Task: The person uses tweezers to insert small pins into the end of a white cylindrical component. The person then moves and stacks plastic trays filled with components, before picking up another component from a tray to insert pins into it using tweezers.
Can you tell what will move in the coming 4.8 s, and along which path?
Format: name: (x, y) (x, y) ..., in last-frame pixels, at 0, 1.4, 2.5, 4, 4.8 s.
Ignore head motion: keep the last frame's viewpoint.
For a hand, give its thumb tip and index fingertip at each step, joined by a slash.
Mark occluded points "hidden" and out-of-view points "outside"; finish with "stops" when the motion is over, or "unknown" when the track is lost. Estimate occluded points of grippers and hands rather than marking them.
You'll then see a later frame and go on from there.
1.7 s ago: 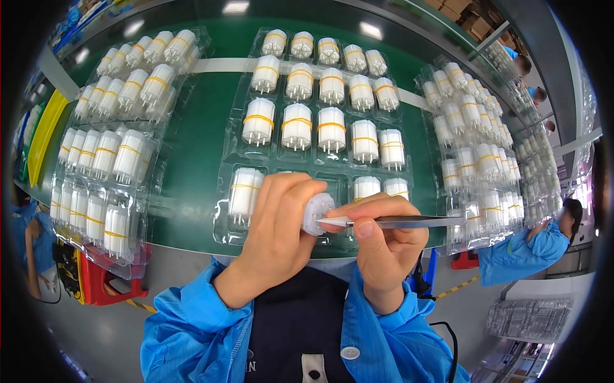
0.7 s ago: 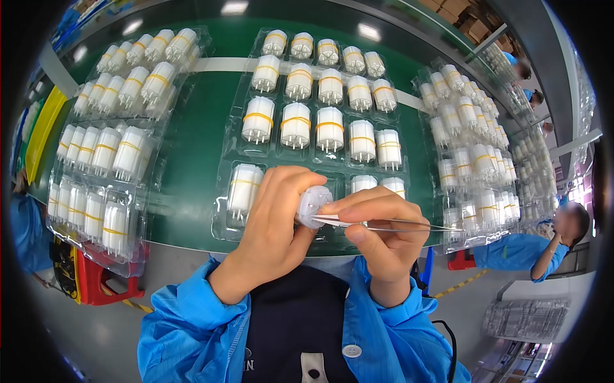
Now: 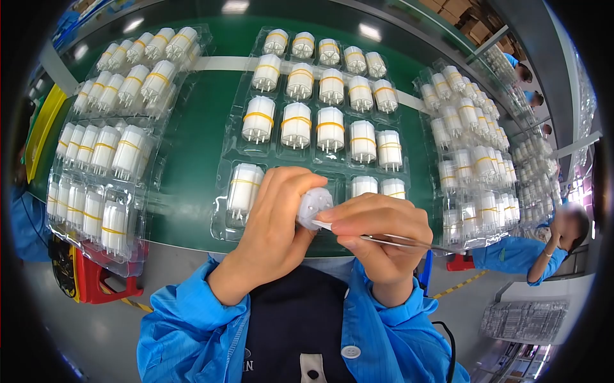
metal tweezers with white tips: (384, 238) (391, 228) (401, 234) (393, 243) (388, 242)
white cylindrical component with yellow band: (314, 208) (311, 204) (311, 218) (290, 215) (291, 213)
left hand: (311, 218)/(324, 180) (307, 216)/(319, 176) (324, 243)/(328, 199) (307, 194)/(288, 177) (298, 199)/(292, 174)
right hand: (335, 238)/(336, 223) (336, 226)/(335, 214) (351, 249)/(348, 234) (340, 234)/(347, 214) (331, 227)/(337, 213)

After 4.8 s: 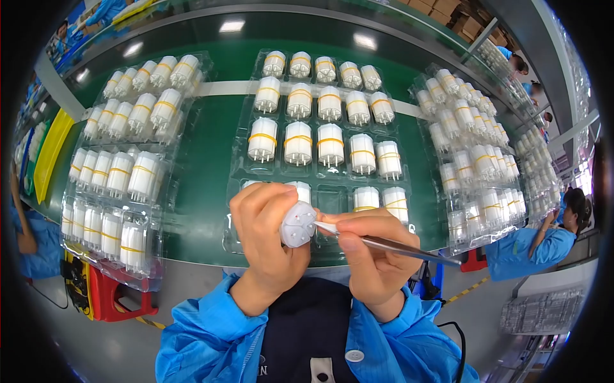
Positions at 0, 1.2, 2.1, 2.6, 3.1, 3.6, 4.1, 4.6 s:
metal tweezers with white tips: (387, 245) (392, 223) (385, 230) (386, 226) (374, 236) (394, 221) (396, 215) (393, 199)
white cylindrical component with yellow band: (297, 225) (302, 219) (302, 221) (301, 221) (304, 217) (306, 231) (307, 230) (310, 225)
left hand: (304, 212)/(295, 190) (302, 214)/(302, 188) (305, 218)/(303, 189) (306, 219)/(303, 189) (304, 216)/(306, 188) (322, 242)/(315, 206) (323, 244)/(319, 209) (314, 233)/(317, 201)
right hand: (334, 235)/(338, 221) (342, 222)/(344, 209) (334, 228)/(338, 211) (336, 219)/(338, 207) (323, 221)/(324, 207) (341, 231)/(338, 210) (345, 222)/(341, 209) (345, 213)/(342, 198)

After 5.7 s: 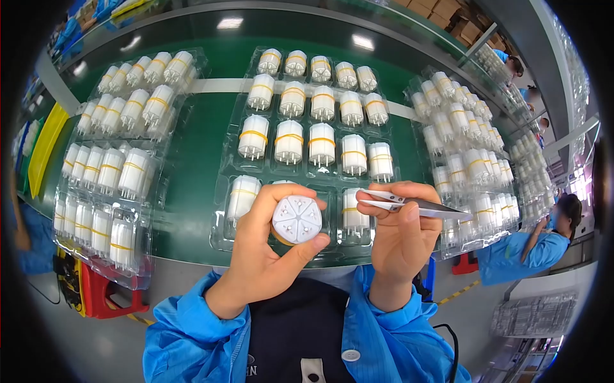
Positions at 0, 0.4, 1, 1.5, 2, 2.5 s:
metal tweezers with white tips: (414, 206) (419, 208) (437, 211) (434, 210) (414, 243) (387, 234)
white cylindrical component with yellow band: (296, 220) (310, 220) (332, 205) (325, 198) stops
white cylindrical component with yellow band: (355, 210) (355, 210) (355, 210) (367, 219) (319, 224) (313, 228)
left hand: (326, 238)/(310, 195) (345, 237)/(316, 191) (349, 218)/(336, 186) (375, 249)/(384, 221) (326, 236)/(331, 191) (312, 232)/(323, 193)
right hand: (410, 205)/(397, 184) (414, 208)/(402, 189) (432, 208)/(423, 191) (430, 206)/(422, 190) (377, 248)/(381, 224) (344, 238)/(347, 217)

